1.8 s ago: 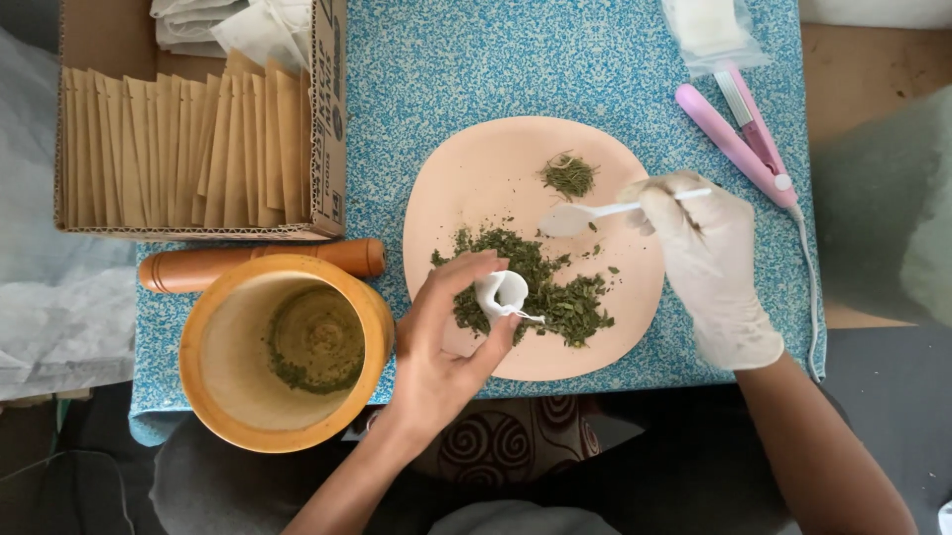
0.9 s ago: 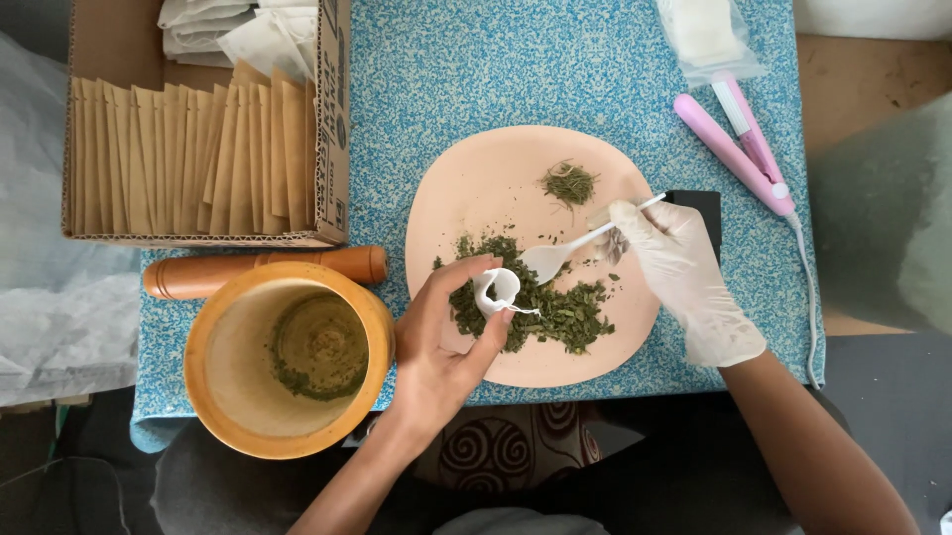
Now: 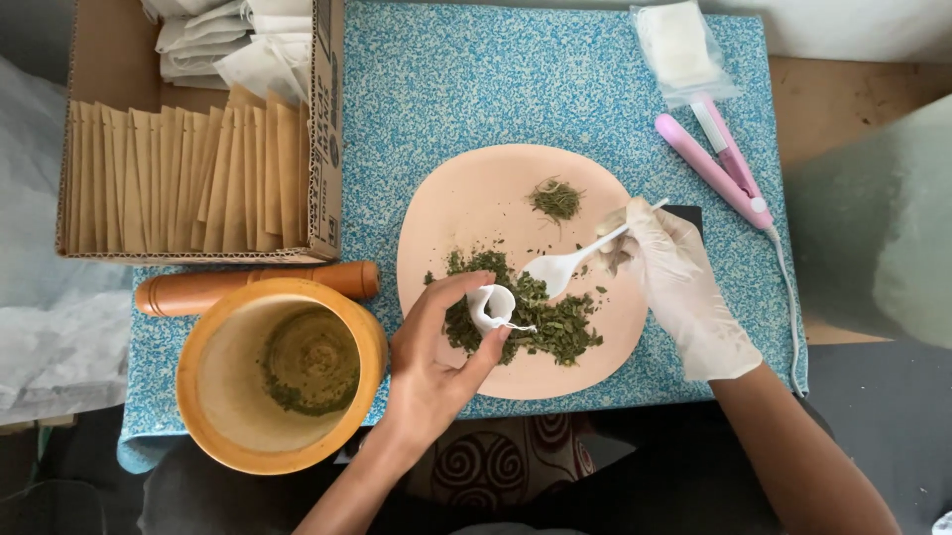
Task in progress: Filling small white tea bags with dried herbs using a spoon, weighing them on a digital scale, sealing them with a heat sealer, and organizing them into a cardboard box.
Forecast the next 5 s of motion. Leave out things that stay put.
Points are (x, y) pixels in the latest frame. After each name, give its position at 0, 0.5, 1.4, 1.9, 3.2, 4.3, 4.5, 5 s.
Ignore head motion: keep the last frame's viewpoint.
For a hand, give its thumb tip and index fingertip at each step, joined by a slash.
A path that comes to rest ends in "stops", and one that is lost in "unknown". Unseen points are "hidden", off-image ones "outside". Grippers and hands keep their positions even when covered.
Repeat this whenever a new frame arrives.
small white tea bag: (491, 308) (497, 311) (498, 311) (498, 312) (493, 315) (504, 340) stops
white plastic spoon: (586, 251) (586, 250) (584, 249) (582, 250) (587, 273) (590, 285) (589, 288) (587, 299)
left hand: (501, 334)/(482, 282) (508, 334)/(488, 284) (508, 334)/(491, 284) (507, 335)/(490, 285) (509, 342)/(487, 283) (485, 325)/(490, 282) (487, 325)/(492, 305) (489, 318)/(495, 307)
right hand: (634, 206)/(599, 234) (635, 204)/(601, 232) (637, 205)/(602, 231) (634, 210)/(600, 231) (648, 230)/(616, 247) (634, 267)/(609, 262) (630, 272)/(607, 266) (611, 288)/(599, 285)

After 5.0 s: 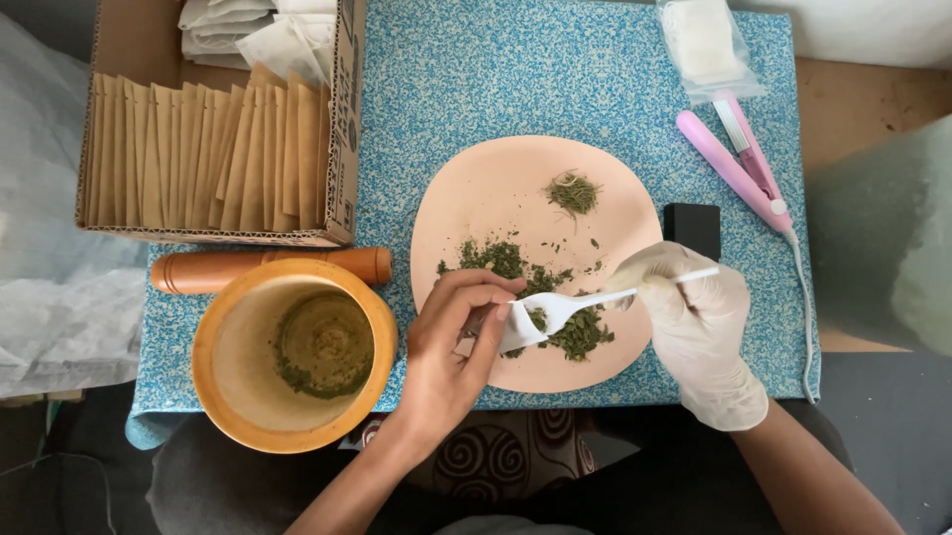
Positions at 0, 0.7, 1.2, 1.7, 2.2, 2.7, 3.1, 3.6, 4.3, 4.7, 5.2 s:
small white tea bag: (519, 328) (533, 329) (531, 342) (590, 399) (548, 334) (545, 328) (547, 329) (546, 328) (543, 323) stops
white plastic spoon: (605, 297) (601, 351) (625, 237) (575, 243) (574, 247) (583, 243) (588, 237) (592, 231) (603, 238) (619, 267) (626, 274)
left hand: (506, 313)/(512, 302) (510, 318)/(516, 304) (494, 314)/(502, 301) (558, 388)/(566, 376) (515, 331)/(520, 320) (512, 323)/(517, 315) (512, 324)/(517, 315) (512, 323)/(518, 316) (508, 321)/(515, 314) (507, 318)/(510, 310) (505, 318)/(508, 309)
right hand: (631, 287)/(618, 283) (605, 382)/(604, 354) (682, 228)/(660, 229) (609, 237)/(595, 230) (608, 237)/(597, 228) (621, 229)/(606, 225) (622, 228)/(607, 222) (628, 223)/(612, 217) (658, 213)/(627, 217) (685, 243)/(655, 245) (689, 248)/(659, 252)

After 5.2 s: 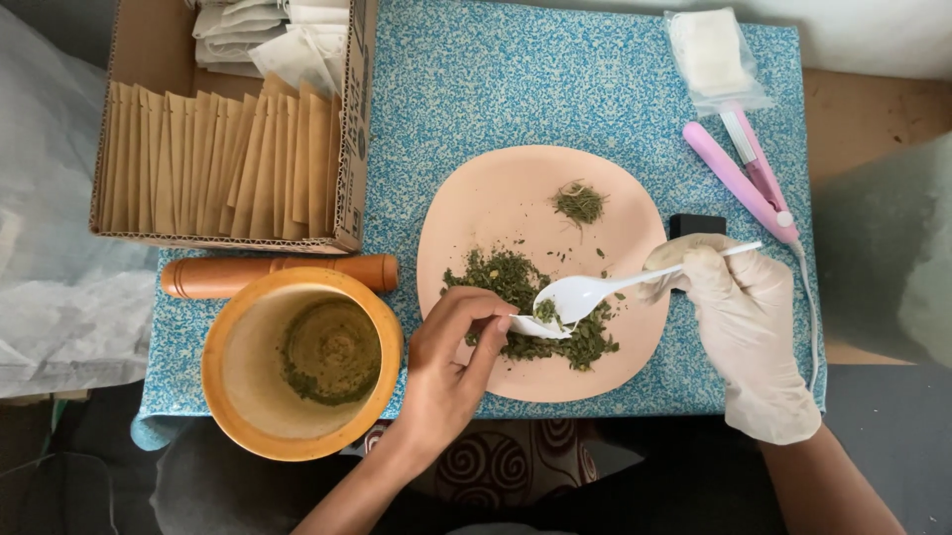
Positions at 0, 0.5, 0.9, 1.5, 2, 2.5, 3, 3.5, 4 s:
small white tea bag: (538, 327) (535, 324) (533, 324) (536, 320) (527, 333) (514, 329) (550, 298) (555, 299) (557, 301)
white plastic spoon: (626, 281) (631, 285) (630, 300) (626, 349) (575, 263) (536, 335) stops
left hand: (506, 323)/(510, 314) (507, 323)/(511, 313) (510, 324)/(512, 312) (508, 322)/(511, 309) (477, 311)/(487, 306) (459, 315)/(472, 302) (539, 360)/(516, 309) (535, 348)/(532, 327) (519, 329)/(522, 329)
right hand: (690, 256)/(660, 259) (685, 262)/(657, 267) (672, 292)/(654, 288) (657, 369)/(643, 355) (598, 295)/(587, 264) (594, 352)/(581, 337) (562, 328)/(555, 291) (560, 336)/(548, 299) (564, 329)/(553, 294)

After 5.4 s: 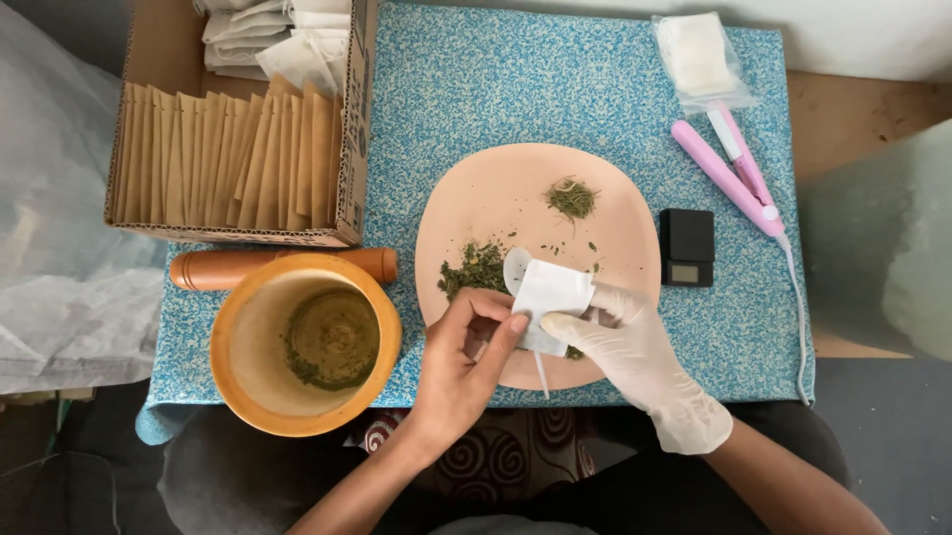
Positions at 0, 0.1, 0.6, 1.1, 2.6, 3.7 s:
small white tea bag: (550, 306) (551, 302) (583, 290) (599, 291) (549, 283) (634, 262)
left hand: (527, 327)/(514, 321) (538, 331)/(526, 313) (571, 303)/(564, 307) (600, 281)/(596, 275) (533, 270)/(543, 254) (647, 247)/(650, 252)
right hand: (553, 333)/(546, 291) (557, 329)/(552, 291) (604, 269)/(603, 253) (622, 264)/(621, 259) (688, 266)/(708, 263) (649, 275)/(665, 273)

